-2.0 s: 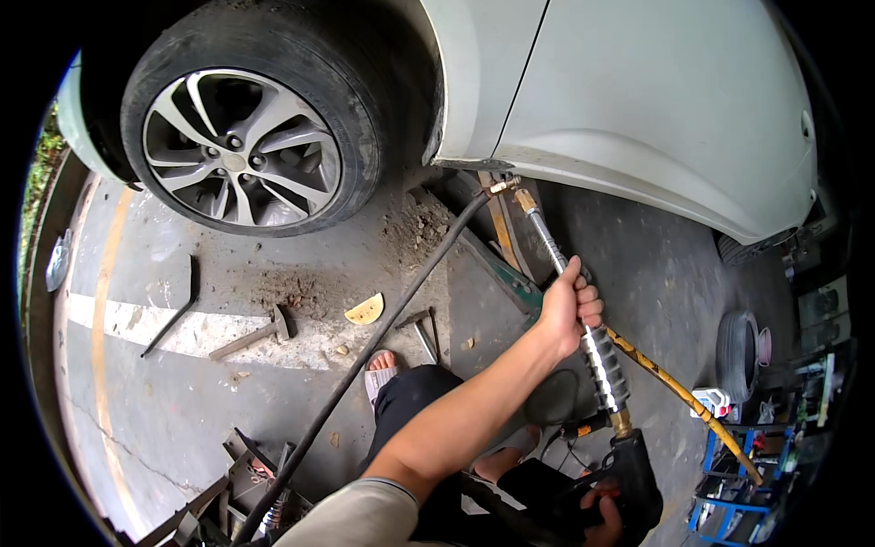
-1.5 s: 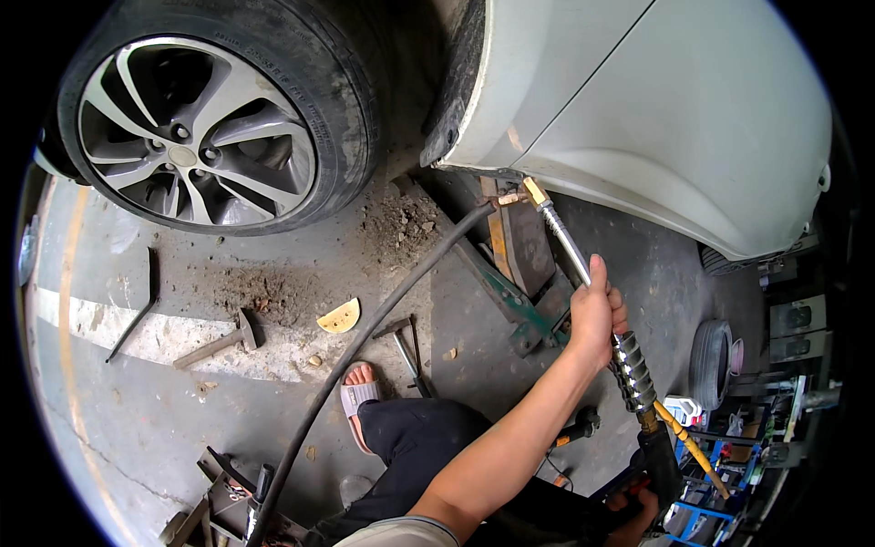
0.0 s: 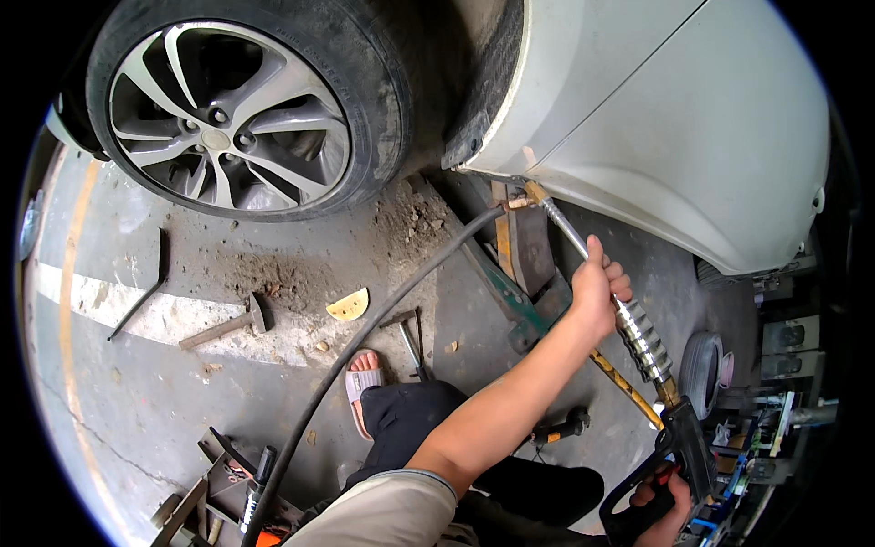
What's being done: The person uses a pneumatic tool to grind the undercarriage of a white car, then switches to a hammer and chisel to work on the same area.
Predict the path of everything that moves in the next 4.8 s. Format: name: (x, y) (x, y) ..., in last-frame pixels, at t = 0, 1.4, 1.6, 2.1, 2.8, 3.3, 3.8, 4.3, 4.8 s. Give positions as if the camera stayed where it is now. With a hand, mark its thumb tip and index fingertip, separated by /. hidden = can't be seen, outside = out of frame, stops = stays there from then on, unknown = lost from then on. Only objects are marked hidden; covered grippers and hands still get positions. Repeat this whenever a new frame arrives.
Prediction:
slide-hammer puller gun with black grip and chrome shaft: (644, 343) (641, 339) (641, 340) (637, 347) (635, 356) (646, 389) (644, 367) (643, 358) (644, 358)
left hand: (591, 234)/(602, 265) (591, 239)/(610, 266) (592, 240)/(609, 268) (584, 242)/(603, 269) (613, 265)/(616, 290) (630, 294)/(631, 317) (622, 274)/(633, 296) (620, 264)/(631, 285) (622, 264)/(631, 284)
right hand: (684, 478)/(666, 476) (675, 501)/(660, 505) (672, 503)/(656, 504) (664, 501)/(652, 491) (651, 510)/(641, 506) (669, 514)/(659, 510) (657, 506)/(645, 504) (661, 499)/(649, 499) (663, 499)/(653, 498)

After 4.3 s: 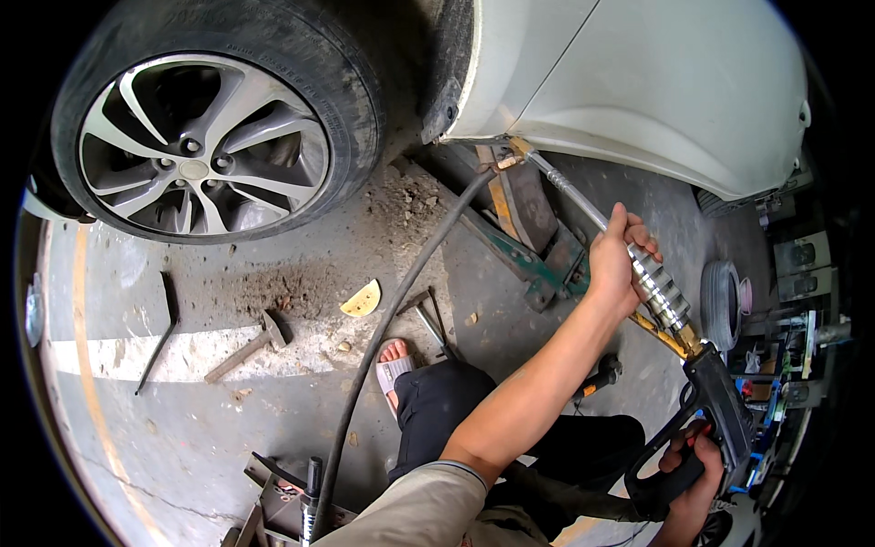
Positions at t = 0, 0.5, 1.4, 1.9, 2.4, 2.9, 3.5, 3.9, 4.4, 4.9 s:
slide-hammer puller gun with black grip and chrome shaft: (660, 294) (662, 294) (658, 292) (654, 299) (673, 321) (671, 311) (663, 296) (663, 295) (661, 295) (655, 298)
left hand: (618, 204)/(634, 222) (620, 203)/(634, 222) (612, 195)/(628, 213) (617, 206)/(629, 216) (645, 229)/(651, 243) (637, 223)/(650, 238) (628, 212)/(640, 225) (628, 212)/(640, 225) (626, 211)/(637, 224) (620, 209)/(632, 220)
right hand: (705, 435)/(692, 437) (707, 435)/(696, 435) (698, 461)/(690, 448) (698, 458)/(689, 451) (718, 462)/(707, 462) (706, 451)/(694, 448) (707, 438)/(695, 437) (707, 438)/(695, 436) (702, 445)/(693, 441) (692, 458)/(683, 455)

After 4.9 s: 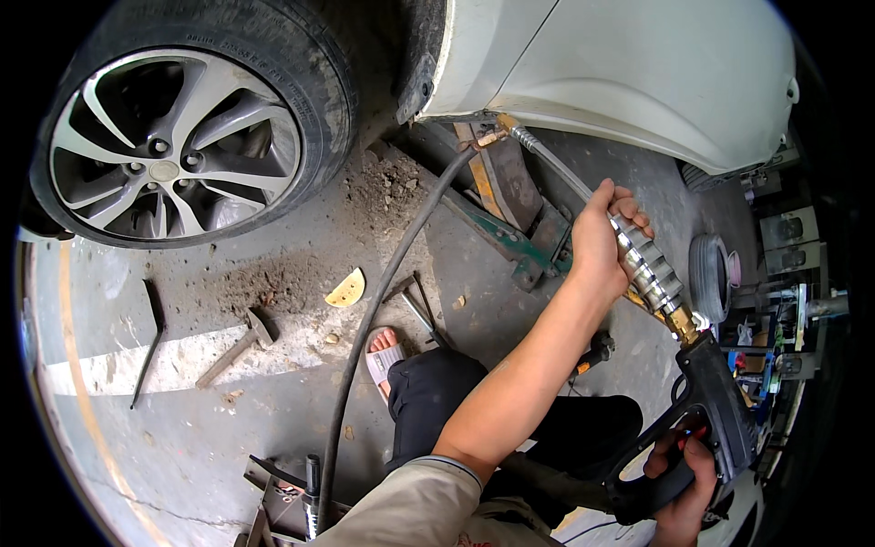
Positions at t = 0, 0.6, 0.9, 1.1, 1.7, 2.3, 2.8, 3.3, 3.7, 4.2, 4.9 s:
left hand: (610, 182)/(623, 193) (608, 182)/(622, 194) (607, 181)/(621, 195) (607, 182)/(622, 195) (577, 167)/(597, 186) (614, 200)/(624, 210) unknown
right hand: (697, 438)/(687, 436) (694, 439)/(680, 441) (696, 437)/(684, 439) (696, 437)/(684, 435) (699, 444)/(685, 438) (681, 437)/(666, 431) (689, 437)/(677, 430) (690, 436)/(679, 431) (692, 434)/(682, 429) (699, 440)/(687, 436) (699, 438)/(685, 437)

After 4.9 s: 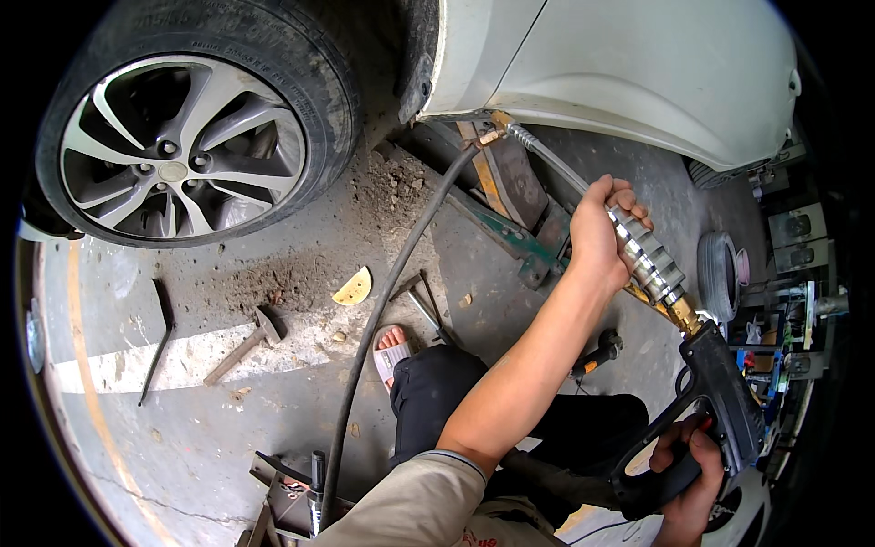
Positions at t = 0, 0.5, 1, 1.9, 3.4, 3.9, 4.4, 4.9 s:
slide-hammer puller gun with black grip and chrome shaft: (651, 264) (652, 267) (644, 264) (646, 272) (638, 287) (631, 270) (589, 304) (567, 304)
left hand: (610, 178)/(620, 186) (610, 179)/(620, 187) (558, 137)/(574, 149) (612, 189)/(619, 199) (611, 213)/(628, 217) (582, 198)/(593, 192) (557, 209)/(568, 208) (539, 196)/(543, 218)
right hand: (702, 433)/(689, 432) (703, 433)/(689, 430) (699, 434)/(690, 415) (694, 434)/(683, 427) (680, 445)/(674, 432) (685, 439)/(679, 427) (620, 442)/(607, 436) (600, 434)/(588, 426)

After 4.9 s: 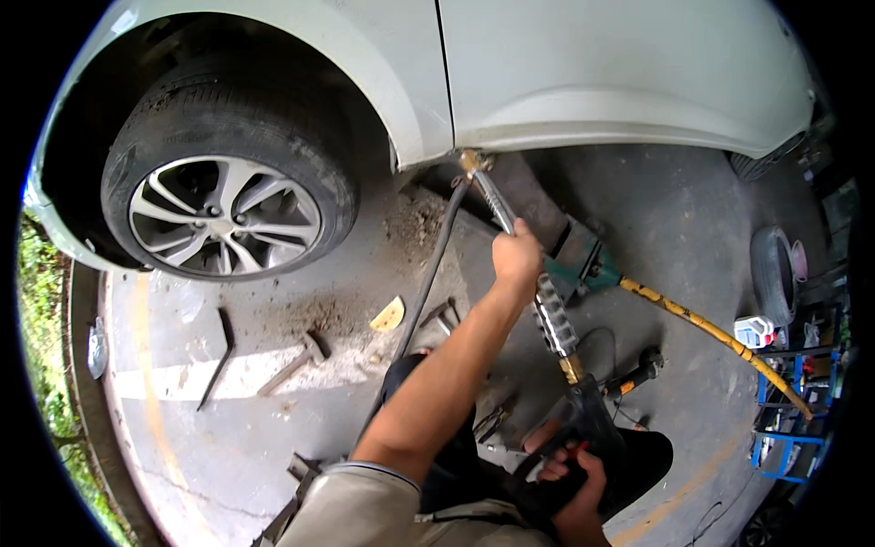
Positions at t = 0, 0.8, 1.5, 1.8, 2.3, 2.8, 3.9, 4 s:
slide-hammer puller gun with black grip and chrome shaft: (554, 320) (555, 315) (524, 352) (513, 340) (517, 332) (515, 322) (491, 300) (491, 300)
left hand: (523, 218)/(529, 239) (496, 223)/(517, 231) (483, 275)/(477, 282) (473, 308)/(476, 311) (525, 328)/(502, 319) (544, 448)/(541, 441) (519, 409)/(515, 402) (522, 403)/(518, 396)
right hand: (584, 455)/(573, 445) (578, 451)/(568, 446) (564, 440)/(551, 438) (552, 377)/(546, 387) (548, 409)/(555, 389) (547, 395)/(550, 398) (451, 365)/(453, 359) (452, 362)/(454, 357)

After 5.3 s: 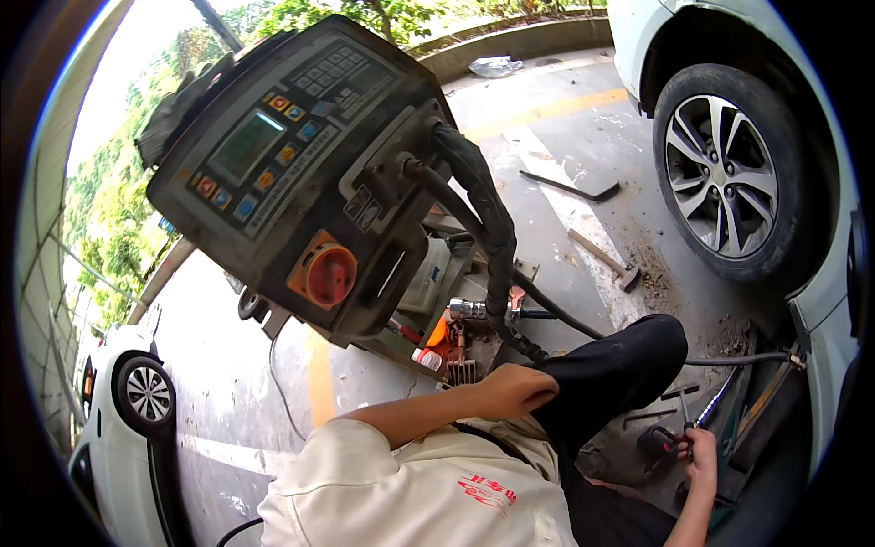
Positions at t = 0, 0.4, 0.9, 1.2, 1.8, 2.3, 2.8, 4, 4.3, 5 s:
steel-shafted hammer with black grip: (686, 417) hidden hidden hidden hidden (589, 447) (687, 532) (687, 519) (667, 457) outside
left hand: (549, 401)/(554, 394) (514, 406)/(518, 398) (605, 418)/(615, 411) (602, 430)/(614, 425) (603, 397)/(609, 397) (633, 411)/(638, 412) (691, 361)/(698, 357) (652, 437)/(657, 429) (645, 420)/(648, 415) unknown
right hand: (687, 432)/(684, 433) (680, 441)/(683, 436) (633, 427)/(635, 423) (617, 422)/(619, 415) (609, 427)/(605, 431) (597, 442)/(591, 444) (699, 511)/(685, 514) (698, 512)/(693, 512) (701, 468)/(696, 466) outside

